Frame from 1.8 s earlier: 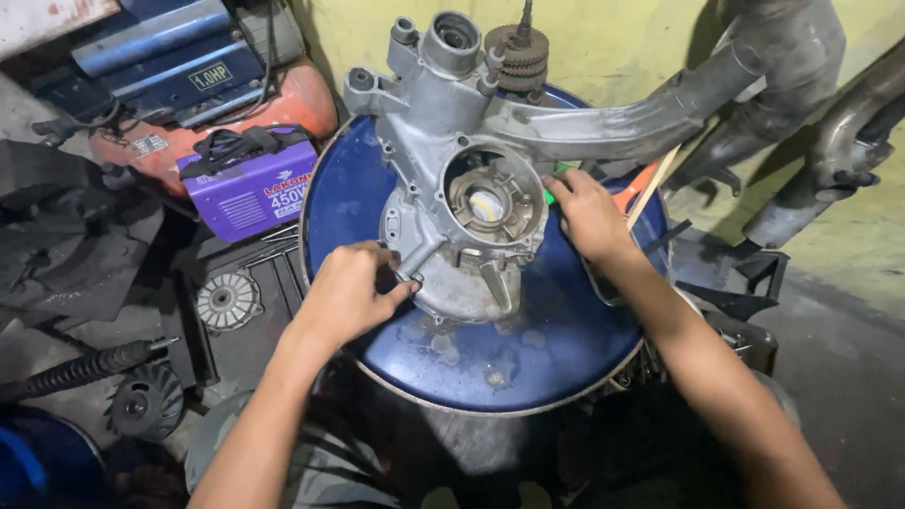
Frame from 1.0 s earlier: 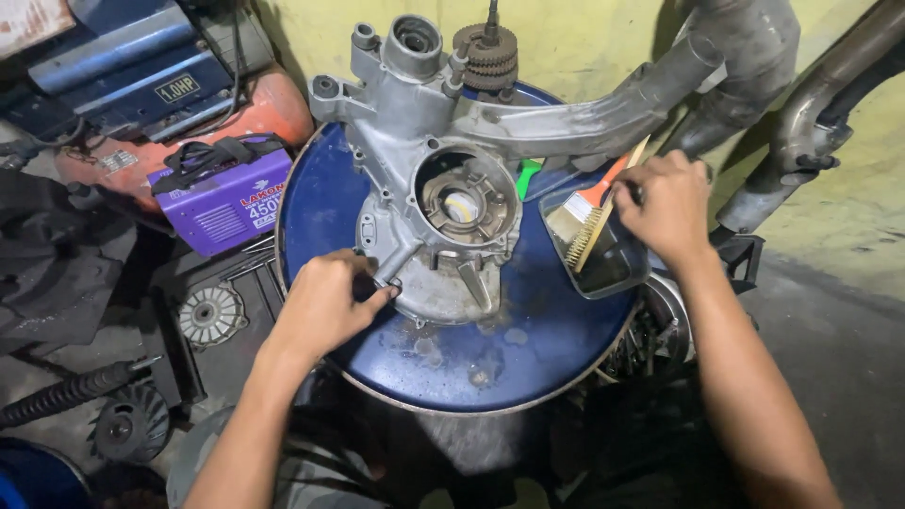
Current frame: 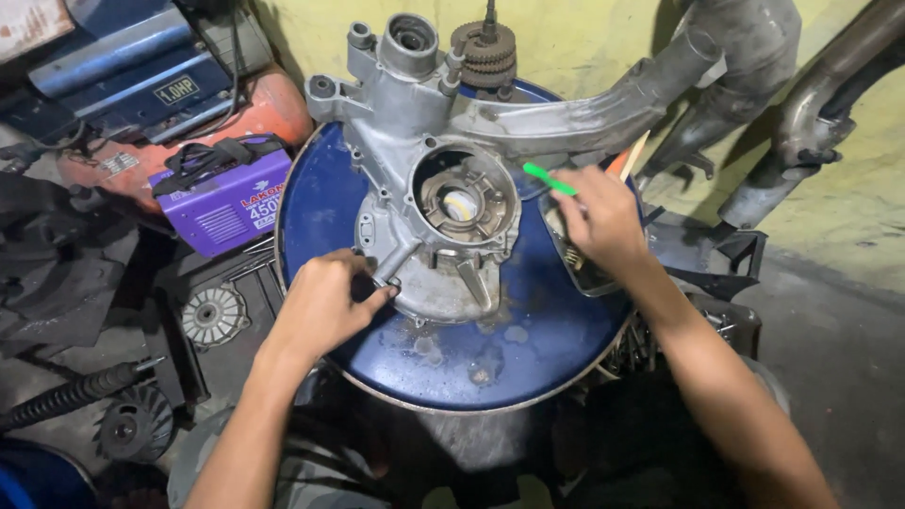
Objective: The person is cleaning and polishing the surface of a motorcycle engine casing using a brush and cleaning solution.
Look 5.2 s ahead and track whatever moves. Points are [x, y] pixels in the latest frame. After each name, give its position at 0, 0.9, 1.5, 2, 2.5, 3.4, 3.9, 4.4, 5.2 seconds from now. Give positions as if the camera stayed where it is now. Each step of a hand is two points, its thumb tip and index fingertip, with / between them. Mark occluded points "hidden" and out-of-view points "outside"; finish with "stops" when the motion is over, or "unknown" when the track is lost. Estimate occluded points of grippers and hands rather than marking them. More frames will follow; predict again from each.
silver engine casing: [431, 163] [427, 171] [424, 180] stops
green-handled paintbrush: [552, 181] [562, 169] [597, 153] [574, 157] [557, 152] [535, 157] stops
left hand: [387, 294]/[371, 279] [409, 311]/[378, 298] [416, 325]/[386, 317] [413, 324]/[385, 316] [413, 325]/[386, 315] [410, 324]/[385, 316] [409, 323]/[384, 315] [412, 324]/[384, 315] [405, 319]/[384, 315]
right hand: [550, 195]/[547, 176] [592, 161]/[590, 158] [638, 150]/[635, 137] [610, 147]/[616, 139] [621, 126]/[624, 121] [524, 185]/[523, 184] [534, 185]/[545, 169] [630, 162]/[627, 162] [620, 201]/[621, 194]

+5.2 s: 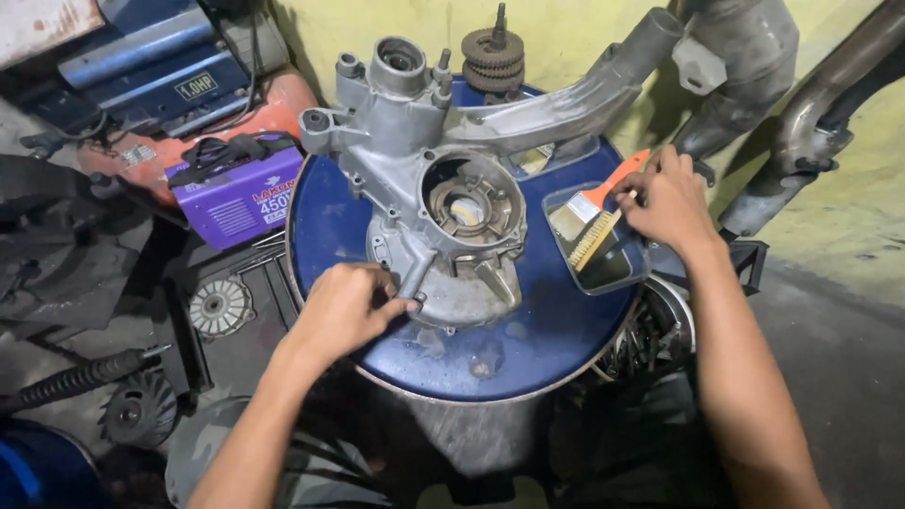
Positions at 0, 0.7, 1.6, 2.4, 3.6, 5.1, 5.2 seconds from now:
small black scrub brush: [619, 238] [625, 235] [662, 258] [656, 240] [486, 284] [465, 303] [470, 322]
right hand: [620, 203]/[621, 196] [648, 232]/[633, 218] [656, 270]/[647, 255] [672, 248]/[677, 236] [495, 297]/[484, 297] [494, 340]/[473, 305] [511, 366]/[481, 327]

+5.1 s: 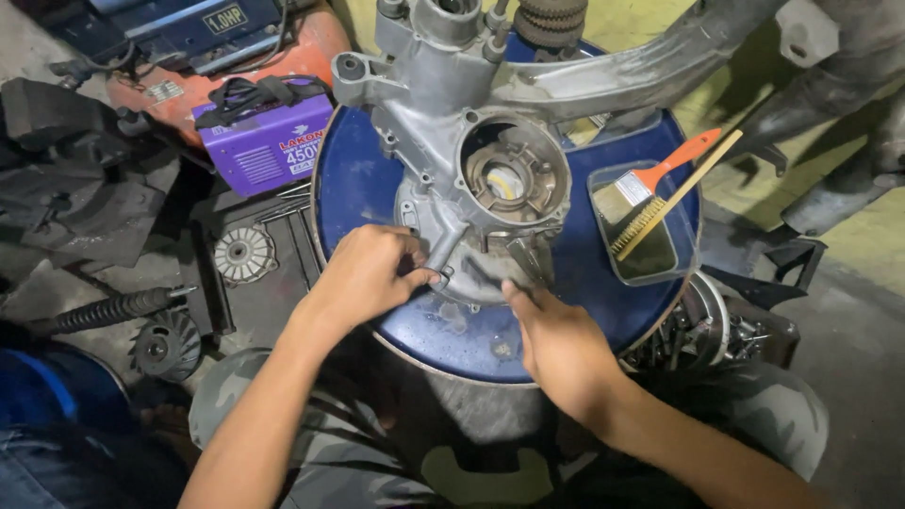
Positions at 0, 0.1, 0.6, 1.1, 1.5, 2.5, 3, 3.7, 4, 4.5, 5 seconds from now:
small black scrub brush: [503, 287] [507, 308] [490, 278] [505, 296] [488, 289] [496, 283] [512, 264] [549, 272] [553, 278] [536, 293] [529, 291]
right hand: [524, 323]/[506, 284] [540, 353]/[511, 308] [523, 322]/[496, 285] [544, 348]/[512, 304] [523, 343]/[493, 297] [541, 300]/[517, 278] [532, 306]/[512, 302] [557, 286]/[541, 288] [562, 293]/[547, 288] [548, 311]/[532, 308] [538, 300]/[524, 297]

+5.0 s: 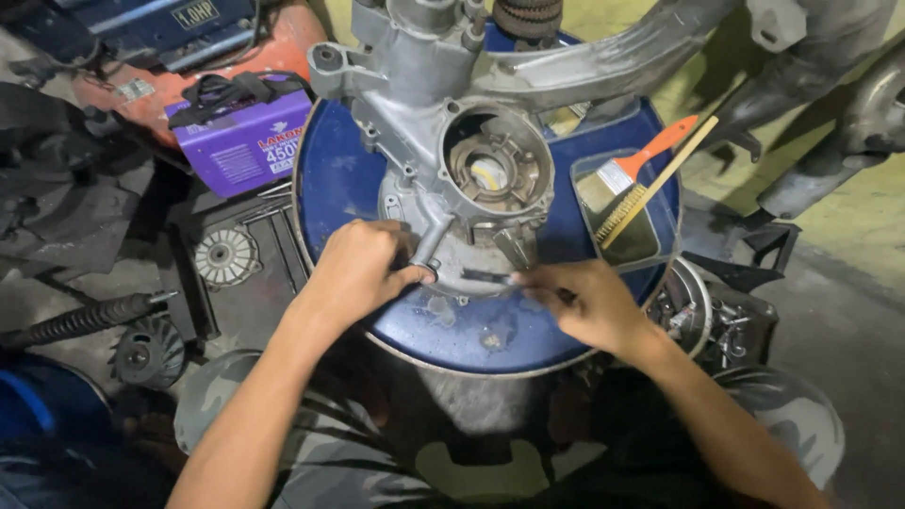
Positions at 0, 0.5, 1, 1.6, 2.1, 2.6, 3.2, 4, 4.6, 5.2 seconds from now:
small black scrub brush: [516, 280] [517, 275] [518, 278] [540, 261] [519, 261] [524, 261] [497, 267] [520, 281] [530, 251] [526, 273]
right hand: [525, 289]/[512, 286] [532, 292]/[516, 290] [526, 294]/[510, 290] [551, 276]/[538, 271] [534, 275]/[516, 270] [538, 272]/[523, 270] [508, 281]/[494, 273] [540, 299]/[523, 295] [546, 273]/[530, 266] [545, 284]/[524, 283]

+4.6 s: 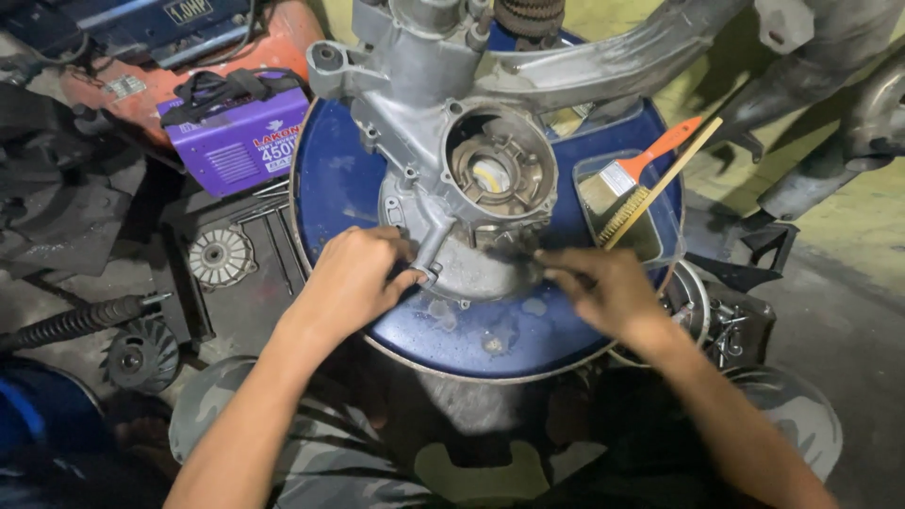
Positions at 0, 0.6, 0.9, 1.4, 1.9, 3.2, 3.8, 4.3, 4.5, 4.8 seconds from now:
small black scrub brush: [534, 256] [531, 278] [510, 287] [526, 288] [524, 270] [516, 271] [513, 275] [515, 273] [515, 274] [496, 260]
left hand: [417, 279]/[410, 268] [418, 277]/[409, 267] [422, 279]/[408, 269] [419, 279]/[409, 267] [409, 281]/[402, 269] [426, 260]/[402, 218] [437, 263]/[424, 194] [427, 250]/[415, 194] [425, 259]/[418, 199] [397, 226]/[386, 183]
right hand: [551, 279]/[535, 271] [550, 290]/[528, 289] [523, 298]/[505, 290] [542, 303]/[524, 299] [543, 280]/[523, 278] [538, 289]/[519, 272] [534, 292]/[518, 276] [534, 289]/[520, 273] [530, 278]/[511, 273] [528, 290]/[499, 274]

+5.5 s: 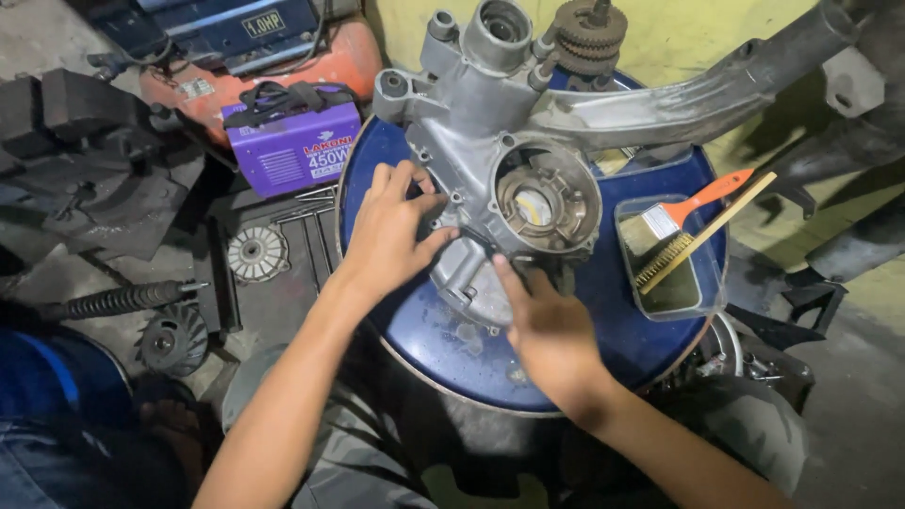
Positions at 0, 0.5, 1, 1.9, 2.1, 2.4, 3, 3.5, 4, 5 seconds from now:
small black scrub brush: [499, 257] [478, 243] [488, 250] [489, 251] [490, 260] [484, 252] [480, 239] [495, 250] [543, 130] [535, 130]
left hand: [451, 236]/[444, 208] [455, 237]/[444, 206] [452, 244]/[446, 205] [448, 248]/[444, 205] [447, 247]/[444, 204] [447, 248]/[444, 203] [446, 248]/[443, 204] [445, 247]/[443, 204] [446, 237]/[442, 202] [473, 241]/[443, 204]
right hand: [523, 327]/[499, 258] [502, 299]/[483, 251] [507, 325]/[495, 256] [510, 299]/[491, 255] [510, 306]/[491, 267] [504, 299]/[488, 262] [503, 281]/[482, 241] [519, 298]/[495, 255] [572, 132]/[561, 132] [550, 132]/[543, 130]

